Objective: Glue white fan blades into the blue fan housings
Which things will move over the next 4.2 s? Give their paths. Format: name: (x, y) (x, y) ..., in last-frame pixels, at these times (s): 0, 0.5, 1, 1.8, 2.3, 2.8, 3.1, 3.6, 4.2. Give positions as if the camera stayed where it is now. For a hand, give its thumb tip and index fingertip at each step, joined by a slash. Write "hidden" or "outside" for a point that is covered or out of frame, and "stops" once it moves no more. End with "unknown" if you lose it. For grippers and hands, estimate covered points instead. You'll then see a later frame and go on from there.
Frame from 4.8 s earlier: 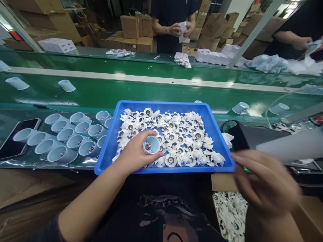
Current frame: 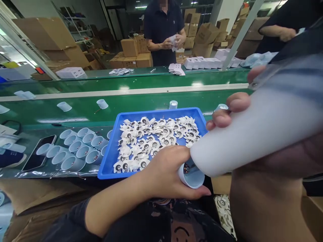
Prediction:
light blue fan housing: (191, 175) (172, 168) (140, 152) (136, 152) (151, 159) (137, 147) (124, 142) stops
white glue dispenser: (262, 121) (263, 131) (263, 141) (263, 141) (263, 141) (263, 141) (263, 141) (263, 141) hidden
white fan blade: hidden hidden hidden (186, 142) (156, 192) hidden hidden hidden hidden
left hand: (211, 196)/(198, 170) (180, 184)/(180, 150) (149, 157)/(145, 143) (148, 162)/(139, 144) (156, 168)/(153, 149) (143, 151)/(138, 137) (131, 145)/(124, 133) (131, 147)/(125, 133) (128, 148)/(123, 134)

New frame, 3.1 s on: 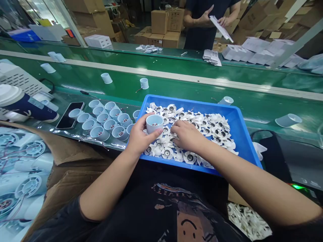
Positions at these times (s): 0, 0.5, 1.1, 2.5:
light blue fan housing: (154, 124) (155, 125) (153, 125) (199, 145)
white fan blade: hidden (174, 142) (170, 142) (206, 146)
left hand: (163, 129)/(155, 114) (164, 131)/(156, 115) (161, 131)/(154, 115) (204, 158)/(209, 130)
right hand: (174, 139)/(173, 133) (176, 146)/(175, 141) (168, 143)/(170, 141) (217, 169)/(207, 152)

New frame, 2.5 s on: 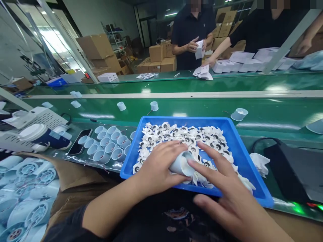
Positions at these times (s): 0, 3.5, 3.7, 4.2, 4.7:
light blue fan housing: (183, 164) (246, 115) stops
light blue fan housing: (154, 106) (141, 151) (139, 155) (131, 155) (148, 183)
white fan blade: hidden hidden hidden (206, 175) (181, 172)
left hand: (190, 177)/(190, 148) (155, 152)/(149, 141) (155, 155)/(151, 142) (152, 156)/(147, 140) (170, 200)/(169, 163)

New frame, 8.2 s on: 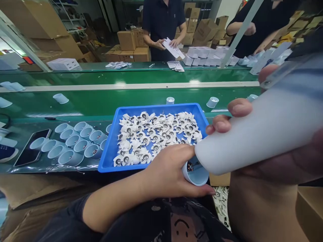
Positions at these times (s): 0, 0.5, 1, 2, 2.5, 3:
light blue fan housing: (196, 172) (143, 146) (114, 138) (95, 139) (119, 167) (127, 164)
white glue dispenser: hidden (224, 137) (215, 140) hidden hidden hidden
white fan blade: hidden hidden hidden (140, 147) (133, 158) (132, 163)
left hand: (216, 197)/(203, 166) (155, 154)/(150, 135) (123, 137)/(117, 129) (99, 140)/(90, 129) (131, 180)/(127, 151) (141, 174)/(131, 147)

